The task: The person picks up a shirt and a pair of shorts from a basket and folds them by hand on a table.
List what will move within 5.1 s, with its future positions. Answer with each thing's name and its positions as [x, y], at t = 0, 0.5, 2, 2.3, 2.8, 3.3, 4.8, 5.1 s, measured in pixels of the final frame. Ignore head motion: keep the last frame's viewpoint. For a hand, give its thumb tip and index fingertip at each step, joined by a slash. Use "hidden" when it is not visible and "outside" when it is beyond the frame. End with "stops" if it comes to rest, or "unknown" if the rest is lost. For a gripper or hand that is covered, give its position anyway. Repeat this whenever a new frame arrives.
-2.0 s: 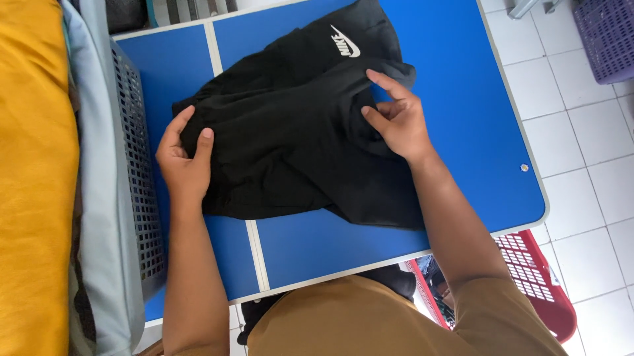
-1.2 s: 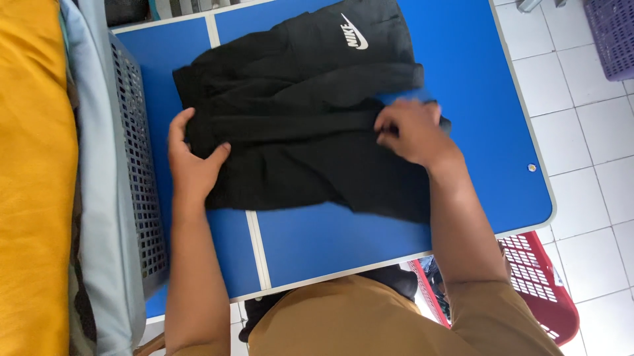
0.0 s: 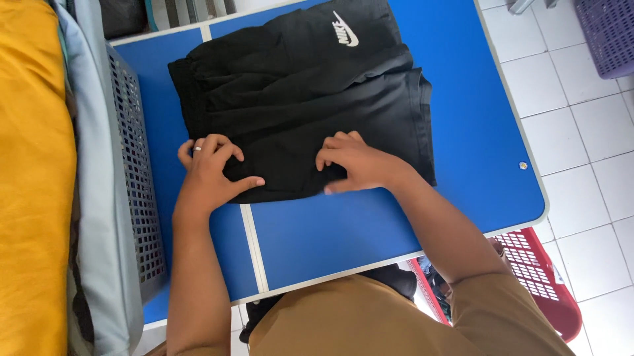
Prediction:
black Nike shorts: [302, 109] [311, 91] [311, 129] [315, 144] [324, 146] [325, 139] [326, 128] [315, 122]
left hand: [262, 179]/[239, 162] [255, 172]/[259, 159] [222, 161]/[215, 151] [232, 173]/[230, 162] [213, 150]/[207, 140] [211, 139]/[201, 134] [211, 139]/[194, 125] [199, 133]/[178, 119]
right hand: [327, 190]/[324, 172] [339, 162]/[333, 136] [403, 108]/[392, 85] [406, 124]/[401, 113] [436, 77]/[445, 73] [438, 69]/[438, 67] [307, 184]/[297, 139] [363, 116]/[386, 80]

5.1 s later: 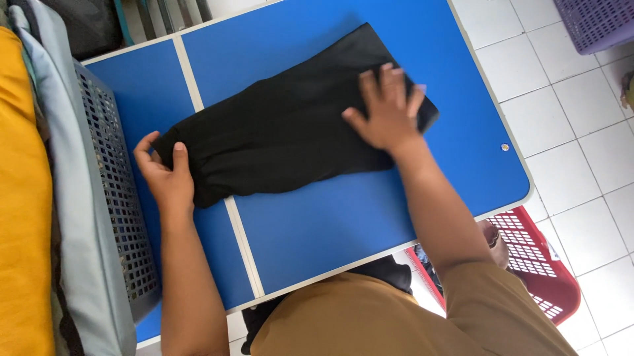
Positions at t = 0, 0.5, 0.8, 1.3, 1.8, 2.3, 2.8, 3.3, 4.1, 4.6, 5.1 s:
black Nike shorts: [297, 124] [290, 125] [292, 122] [292, 119] [313, 112] [334, 107] [327, 109] [327, 105] [346, 117] [340, 123] [295, 123]
left hand: [181, 145]/[158, 133] [189, 152]/[162, 131] [204, 148]/[142, 120] [204, 148]/[152, 131] [222, 174]/[197, 122] [277, 181]/[276, 137] [266, 172]/[263, 169] [315, 193]/[300, 151] [289, 199]/[283, 163] [287, 224]/[281, 188] [244, 199]/[174, 171]
right hand: [345, 114]/[364, 76] [385, 88]/[404, 84] [359, 90]/[377, 61] [312, 173]/[311, 108] [317, 173]/[315, 104] [304, 171]/[294, 113] [308, 163]/[316, 144] [306, 144]/[317, 144] [344, 168]/[337, 113] [383, 148]/[369, 144] [328, 178]/[329, 150]

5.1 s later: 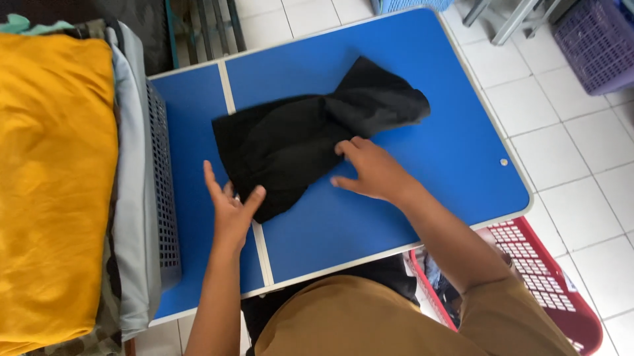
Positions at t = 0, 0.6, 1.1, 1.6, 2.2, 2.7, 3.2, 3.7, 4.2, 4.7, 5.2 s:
black Nike shorts: [312, 129] [317, 115] [314, 127] [303, 144] [279, 157] [299, 177] [301, 107] [321, 165] [323, 170] [324, 157] [320, 161]
left hand: [264, 189]/[209, 161] [290, 193]/[271, 157] [310, 177]/[285, 136] [248, 160]/[257, 141] [200, 158]/[202, 155] [263, 206]/[248, 182] [216, 125]/[218, 105] [244, 250]/[275, 218] [265, 185]/[231, 180] [245, 152]/[204, 149] [252, 142]/[239, 140]
right hand: [338, 178]/[340, 153] [299, 199]/[311, 143] [309, 154]/[290, 137] [342, 123]/[342, 93] [335, 147]/[343, 97] [359, 146]/[359, 104] [393, 91]/[392, 54] [429, 189]/[428, 184] [389, 138]/[412, 124] [405, 126]/[427, 113] [317, 85]/[354, 74]

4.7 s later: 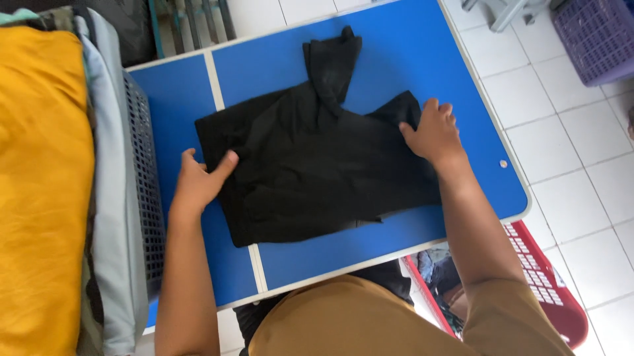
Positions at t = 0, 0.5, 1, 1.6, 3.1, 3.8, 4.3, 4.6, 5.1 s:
black Nike shorts: [317, 158] [313, 162] [308, 145] [310, 143] [347, 167] [338, 165] [344, 171] [344, 172] [334, 162]
left hand: [233, 155]/[189, 151] [240, 143]/[226, 141] [206, 132]/[188, 121] [214, 139]/[193, 112] [251, 182]/[230, 187] [237, 172]/[225, 169] [253, 198]/[224, 169] [260, 172]/[234, 166] [254, 167]/[228, 157]
right hand: [402, 125]/[425, 111] [310, 81]/[349, 68] [379, 57]/[376, 54] [413, 38]/[405, 53] [430, 149]/[452, 146] [445, 174]/[460, 168] [439, 166]/[454, 153] [399, 135]/[401, 106] [392, 101]/[397, 84]

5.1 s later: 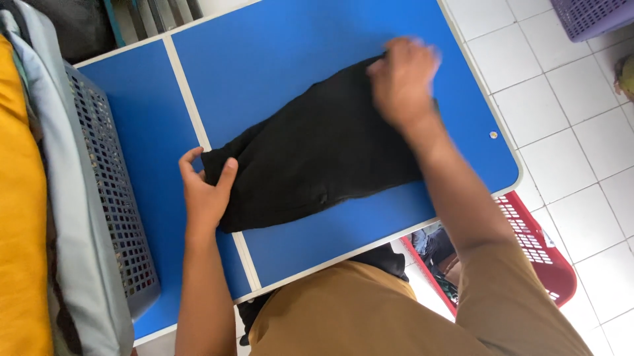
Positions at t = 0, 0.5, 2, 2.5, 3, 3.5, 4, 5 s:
black Nike shorts: [319, 146] [314, 144] [314, 179] [308, 170] [281, 172] [258, 175] [259, 170] [270, 190]
left hand: [233, 161]/[204, 151] [226, 160]/[188, 149] [224, 270]/[217, 220] [220, 243]/[219, 227] [171, 244]/[159, 232] [173, 243]/[174, 239] [193, 245]/[180, 238] [214, 278]/[202, 239]
right hand: [375, 72]/[379, 53] [360, 119]/[374, 81] [424, 137]/[399, 102] [379, 109]/[379, 101] [357, 55]/[371, 47] [258, 211]/[238, 173] [282, 162]/[277, 120] [326, 194]/[268, 210]

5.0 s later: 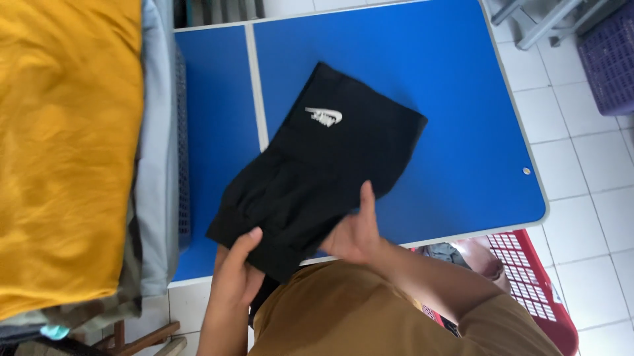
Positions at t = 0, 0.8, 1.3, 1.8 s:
black Nike shorts: [317, 168] [63, 143] outside outside
left hand: [256, 230]/[246, 198] [64, 293]/[46, 323] outside [67, 251]/[35, 210]
right hand: [366, 184]/[305, 191] outside [78, 22]/[66, 27] unknown

